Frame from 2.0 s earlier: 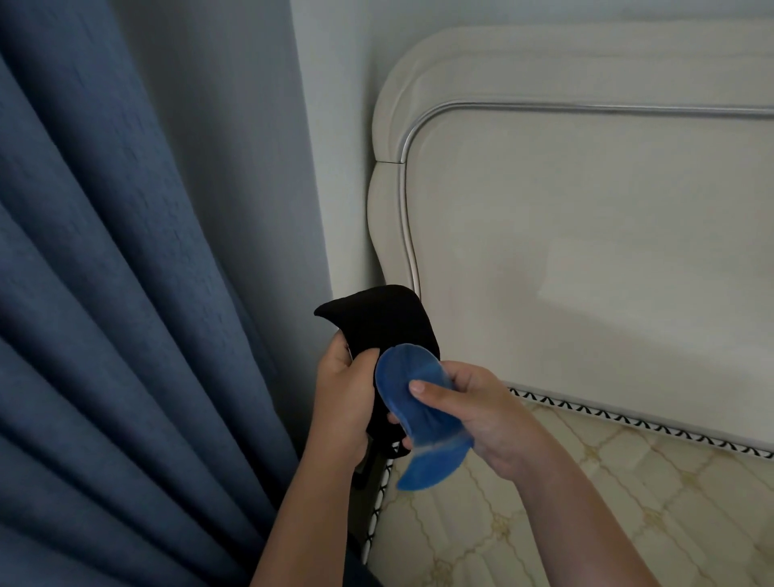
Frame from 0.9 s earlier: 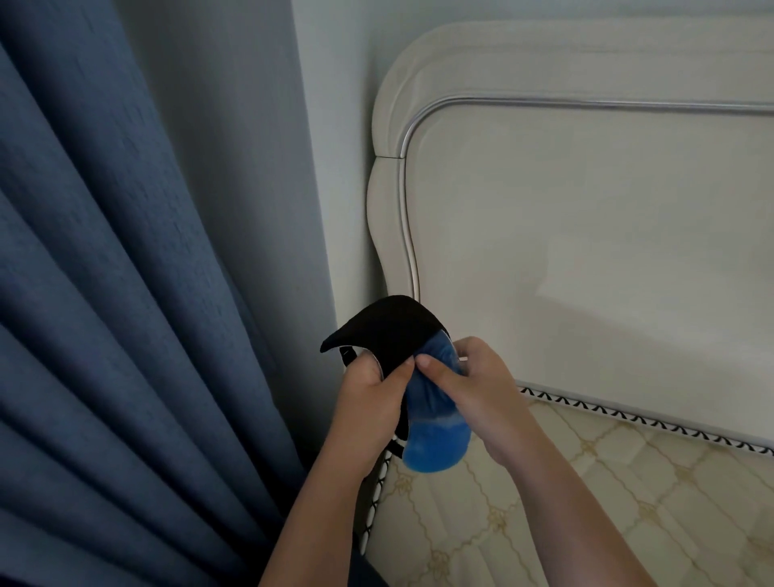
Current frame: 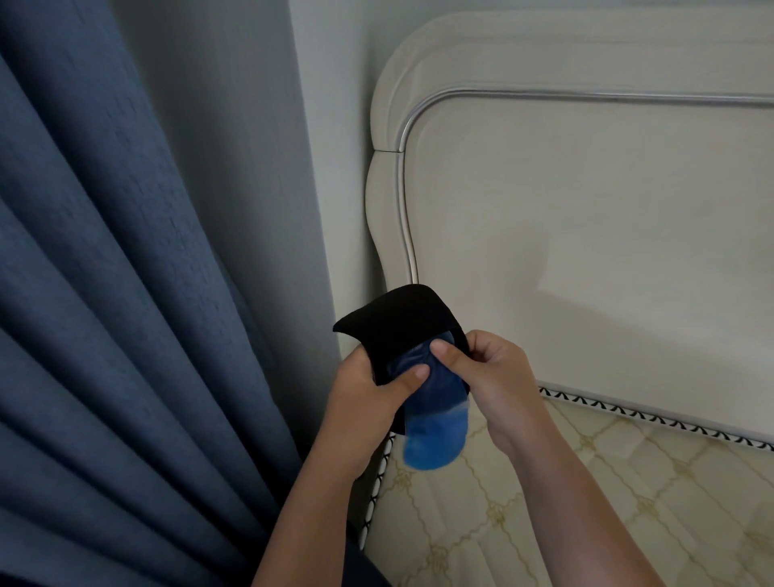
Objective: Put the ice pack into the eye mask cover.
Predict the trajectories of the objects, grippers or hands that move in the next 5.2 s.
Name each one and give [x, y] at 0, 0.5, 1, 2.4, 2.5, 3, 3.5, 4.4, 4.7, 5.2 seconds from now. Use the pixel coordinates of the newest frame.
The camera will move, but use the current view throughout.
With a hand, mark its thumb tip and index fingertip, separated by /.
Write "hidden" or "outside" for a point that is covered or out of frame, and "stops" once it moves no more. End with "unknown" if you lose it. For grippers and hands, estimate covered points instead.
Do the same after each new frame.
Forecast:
black and light blue eye mask cover: [405, 329] [402, 329] [423, 330] [421, 306] [417, 306] [425, 308] [428, 304] [414, 308] [418, 301] [452, 300]
blue gel ice pack: [434, 402] [420, 402] [449, 400] [436, 392] [428, 385] [423, 392] [419, 408] [415, 393] [418, 396] [433, 403]
left hand: [423, 361]/[414, 331] [412, 336]/[406, 325] [455, 376]/[444, 335] [413, 337]/[436, 324] [403, 333]/[425, 327] [426, 355]/[432, 327] [418, 336]/[450, 328] [388, 323]/[400, 350] [398, 321]/[403, 357] [454, 369]/[454, 324]
right hand: [428, 340]/[437, 361] [422, 352]/[414, 342] [435, 332]/[434, 333] [445, 323]/[429, 306] [437, 326]/[424, 307] [450, 323]/[425, 328] [424, 347]/[415, 347] [433, 363]/[437, 387] [439, 349]/[406, 329] [438, 317]/[444, 295]

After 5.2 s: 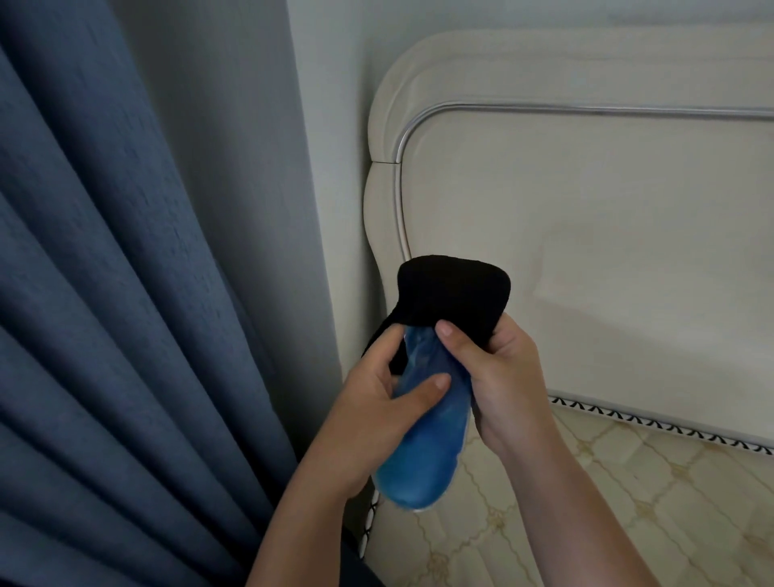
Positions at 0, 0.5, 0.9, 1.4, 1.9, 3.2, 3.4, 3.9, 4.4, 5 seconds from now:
black and light blue eye mask cover: [447, 305] [429, 295] [427, 296] [415, 286] [430, 295] [414, 309] [417, 307] [423, 301] [416, 311] [403, 324]
blue gel ice pack: [431, 405] [403, 377] [401, 367] [405, 359] [434, 367] [422, 388] [425, 385] [431, 386] [422, 388] [412, 392]
left hand: [450, 372]/[450, 329] [401, 341]/[404, 294] [405, 319]/[417, 289] [400, 306]/[409, 307] [423, 357]/[447, 299] [400, 318]/[414, 322] [396, 316]/[406, 316] [389, 335]/[396, 350] [391, 327]/[403, 332] [391, 332]/[392, 337]
right hand: [435, 322]/[439, 301] [441, 343]/[416, 309] [434, 348]/[408, 330] [430, 350]/[392, 325] [431, 335]/[415, 322] [433, 315]/[417, 300] [434, 314]/[418, 295] [430, 327]/[423, 310] [419, 319]/[415, 300] [431, 321]/[412, 316]

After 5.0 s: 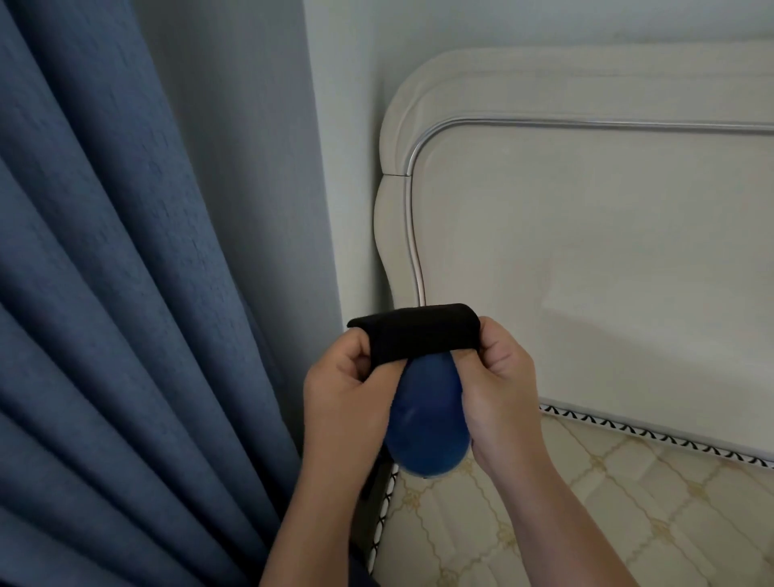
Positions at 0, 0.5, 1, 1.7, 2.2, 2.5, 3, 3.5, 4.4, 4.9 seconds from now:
black and light blue eye mask cover: [418, 336] [392, 355] [406, 363] [388, 375] [400, 376] [408, 369] [407, 369] [387, 364] [393, 364] [398, 362]
blue gel ice pack: [428, 405] [417, 426] [440, 441] [435, 447] [440, 444] [444, 440] [438, 445] [421, 415] [419, 388] [426, 380]
left hand: [406, 344]/[408, 350] [367, 316]/[368, 301] [384, 321]/[403, 311] [342, 302]/[344, 301] [372, 316]/[367, 312] [416, 332]/[395, 316] [410, 349]/[416, 342] [407, 352]/[416, 337] [402, 351]/[407, 332] [415, 354]/[412, 327]
right hand: [445, 334]/[428, 329] [418, 364]/[401, 349] [429, 369]/[418, 371] [416, 372]/[402, 365] [429, 370]/[414, 368] [432, 365]/[426, 376] [423, 363]/[425, 378] [414, 361]/[411, 381] [402, 395]/[405, 357] [409, 385]/[414, 354]

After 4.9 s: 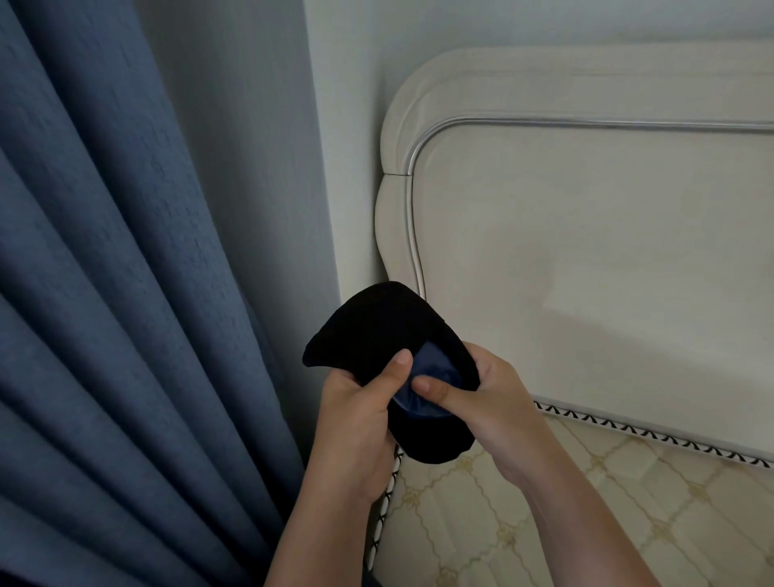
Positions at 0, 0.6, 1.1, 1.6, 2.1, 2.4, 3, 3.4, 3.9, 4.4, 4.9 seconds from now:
black and light blue eye mask cover: [397, 359] [391, 355] [386, 356] [397, 361] [374, 364] [383, 367] [389, 354] [396, 360] [399, 363] [402, 354] [404, 365]
blue gel ice pack: [424, 378] [423, 370] [415, 372] [425, 386] [428, 395] [440, 395] [452, 384] [439, 388] [438, 382] [437, 367] [441, 378]
left hand: [414, 352]/[411, 325] [403, 346]/[400, 325] [395, 346]/[396, 330] [405, 361]/[410, 333] [350, 343]/[341, 316] [308, 331]/[307, 314] [369, 336]/[366, 303] [356, 332]/[399, 314] [399, 347]/[414, 330] [400, 346]/[415, 327] [408, 351]/[415, 327]
right hand: [408, 383]/[413, 352] [419, 381]/[411, 367] [407, 400]/[407, 372] [425, 379]/[412, 353] [426, 388]/[417, 364] [437, 389]/[425, 360] [436, 361]/[437, 346] [428, 404]/[423, 368] [444, 393]/[431, 365] [436, 374]/[435, 372] [439, 379]/[430, 361]

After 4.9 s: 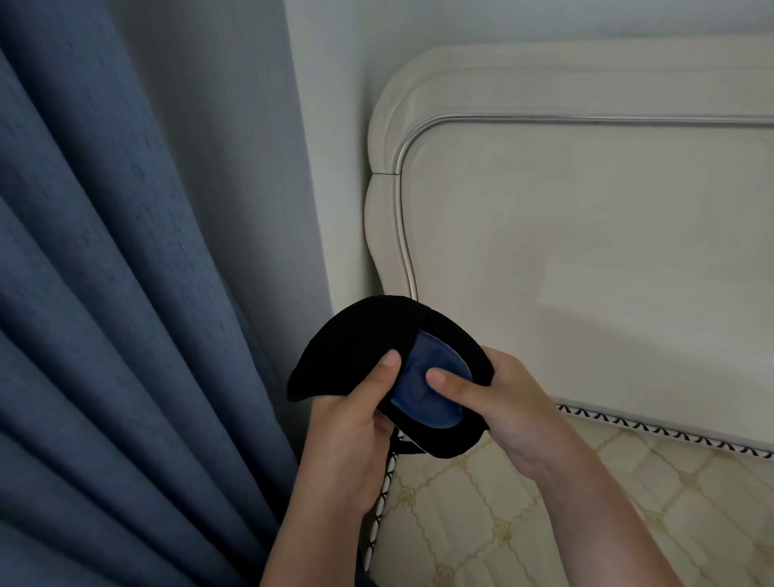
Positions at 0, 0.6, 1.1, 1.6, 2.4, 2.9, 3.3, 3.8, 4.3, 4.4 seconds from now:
black and light blue eye mask cover: [392, 366] [353, 361] [422, 416] [436, 444] [426, 435] [398, 420] [393, 415] [410, 395] [403, 406] [402, 409]
blue gel ice pack: [429, 378] [375, 368] [432, 468] [430, 535] [421, 524] [407, 464] [402, 448] [413, 433] [410, 446] [411, 450]
left hand: [395, 352]/[403, 326] [336, 345]/[342, 323] [424, 413]/[432, 367] [445, 481]/[469, 418] [434, 460]/[452, 410] [409, 409]/[418, 379] [398, 382]/[399, 355] [373, 352]/[367, 344] [344, 355]/[371, 354] [344, 356]/[373, 355]
right hand: [427, 379]/[418, 360] [444, 384]/[466, 399] [470, 320]/[415, 360] [434, 339]/[403, 315] [438, 331]/[413, 335] [395, 406]/[376, 373] [395, 395]/[377, 363] [415, 382]/[398, 349] [406, 396]/[384, 359] [405, 399]/[381, 361]

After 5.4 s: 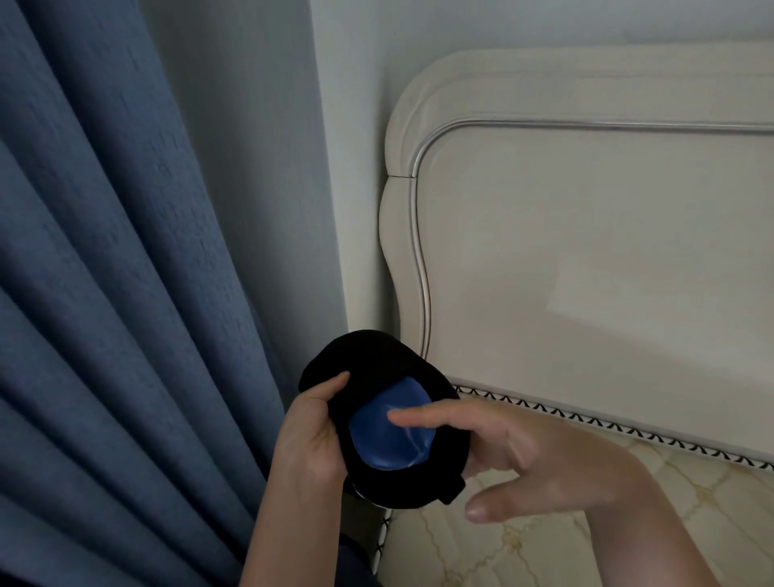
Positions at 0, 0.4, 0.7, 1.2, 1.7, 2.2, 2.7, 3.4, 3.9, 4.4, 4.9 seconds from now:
black and light blue eye mask cover: [385, 411] [392, 398] [391, 388] [427, 395] [441, 391] [444, 396] [430, 382] [437, 376] [431, 361] [439, 364] [469, 364]
blue gel ice pack: [392, 424] [408, 416] [421, 409] hidden hidden hidden hidden hidden hidden hidden hidden
left hand: [362, 372]/[384, 375] [371, 371]/[391, 369] [374, 373]/[389, 359] [399, 363]/[436, 349] [409, 375]/[445, 353] [452, 390]/[459, 364] [404, 361]/[423, 347] [426, 378]/[434, 350] [427, 369]/[430, 338] [446, 372]/[394, 353] [368, 383]/[377, 371]
right hand: [446, 498]/[390, 412] [442, 434]/[404, 397] [446, 418]/[421, 386] [446, 373]/[447, 391] [456, 348]/[453, 352] [446, 349]/[468, 352] [447, 366]/[425, 362] [438, 371]/[436, 366] [438, 363]/[431, 338] [437, 367]/[444, 338] [471, 358]/[468, 334]

